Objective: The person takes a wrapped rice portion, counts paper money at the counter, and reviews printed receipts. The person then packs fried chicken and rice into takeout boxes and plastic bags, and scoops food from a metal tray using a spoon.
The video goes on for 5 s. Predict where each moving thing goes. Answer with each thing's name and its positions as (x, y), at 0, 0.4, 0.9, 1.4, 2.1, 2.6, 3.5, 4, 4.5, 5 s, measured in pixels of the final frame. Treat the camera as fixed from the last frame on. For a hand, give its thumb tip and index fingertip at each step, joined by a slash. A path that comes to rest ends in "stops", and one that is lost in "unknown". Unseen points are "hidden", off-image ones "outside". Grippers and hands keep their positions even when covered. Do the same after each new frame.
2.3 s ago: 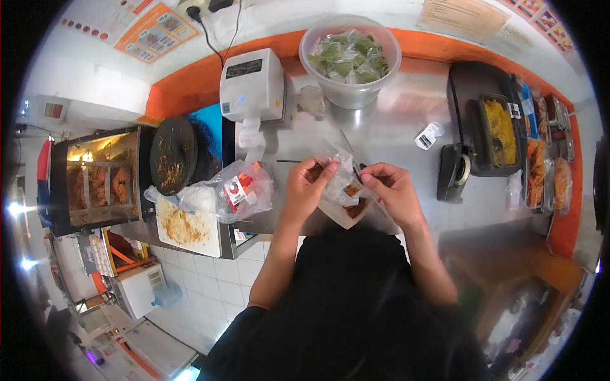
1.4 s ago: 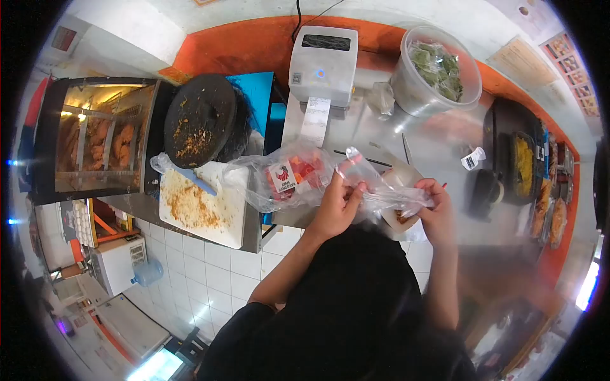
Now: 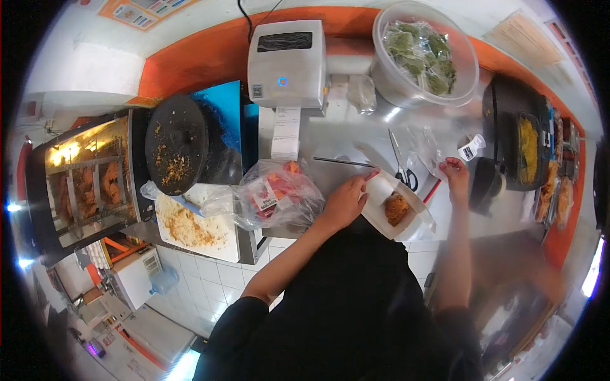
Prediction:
small clear plastic wrapper: (425, 152) (445, 172) (467, 185) hidden hidden hidden hidden hidden hidden hidden
open takeout box with chicken and rice: (392, 206) (390, 211) (389, 215) (434, 159) (442, 146) stops
large clear plastic bag: (274, 195) (274, 195) (274, 195) (274, 195) (273, 194) (272, 198) (304, 212) (328, 229) (318, 259) (228, 300)
closed red takeout box: (276, 191) (276, 191) (276, 191) (276, 191) (274, 190) (276, 194) (285, 245) (346, 231) (370, 201) (228, 233)
left hand: (365, 195)/(365, 181) (367, 191)/(370, 178) (359, 202)/(361, 194) (414, 162)/(413, 147) (265, 222)/(258, 213) (257, 236)/(250, 223) (256, 220)/(238, 197) (277, 236)/(262, 215) (276, 300)/(273, 286) (208, 332)/(200, 323)
right hand: (443, 163)/(445, 158) (452, 189)/(454, 179) (464, 200)/(470, 190) (460, 185)/(462, 180) (282, 225)/(275, 221) (261, 209)/(252, 196) (288, 284)/(268, 227) (344, 301)/(333, 228) (359, 234)/(373, 170) (212, 258)/(198, 211)

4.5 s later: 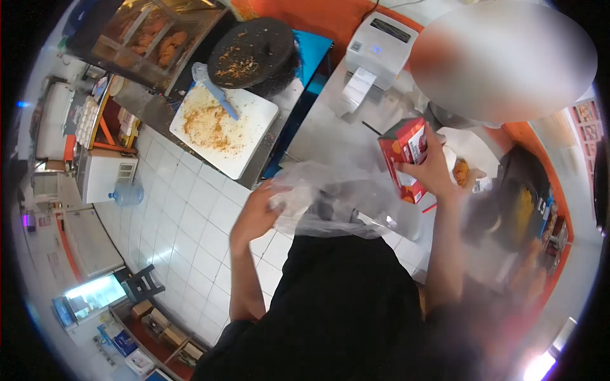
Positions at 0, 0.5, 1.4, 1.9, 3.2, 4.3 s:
large clear plastic bag: (329, 200) (197, 203) (138, 179) (132, 166) (353, 274) (508, 155)
closed red takeout box: (406, 157) (268, 124) (216, 45) (227, 25) (233, 24) (233, 24)
left hand: (280, 205)/(288, 186) (169, 219)/(166, 206) (123, 196)/(125, 180) (119, 176)/(122, 165) (335, 286)/(351, 276) (446, 161)/(451, 152)
right hand: (399, 164)/(427, 121) (247, 130)/(268, 82) (192, 43)/(214, 26) (218, 32)/(211, 15) (342, 313)/(358, 301) (524, 178)/(532, 171)

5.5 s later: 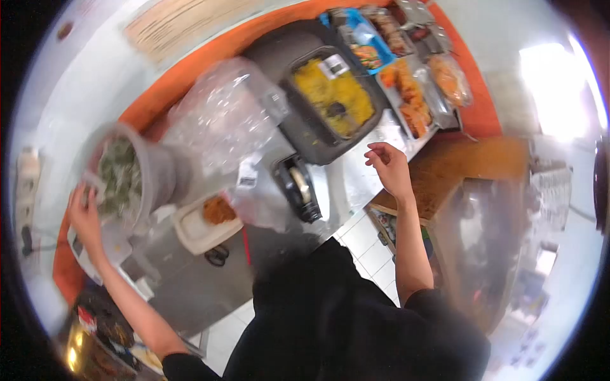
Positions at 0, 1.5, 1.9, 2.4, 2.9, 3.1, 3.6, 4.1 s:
small packet of greens: (92, 187) (214, 234) (212, 237) (198, 243) stops
orange sauce packet: hidden (398, 87) (243, 205) (213, 233) stops
black mesh food cover: (316, 88) (316, 88) (316, 88) (316, 88) (311, 89) (320, 80) (334, 8) (317, 4)
serving spoon with black bowl: (338, 112) (338, 112) (338, 112) (338, 112) (338, 112) (338, 112) (335, 112) (308, 89)
left hand: (90, 192)/(85, 184) (209, 238)/(204, 232) (205, 242)/(202, 238) (233, 263)/(231, 260) (354, 191)/(352, 177) (353, 160)/(363, 131) outside (353, 138)/(327, 133)
right hand: (371, 151)/(370, 146) (404, 86)/(403, 86) (252, 207)/(249, 202) (330, 178)/(324, 177) (359, 139)/(349, 140) (377, 130)/(369, 131) (350, 114)/(353, 114) (328, 104)/(327, 103)

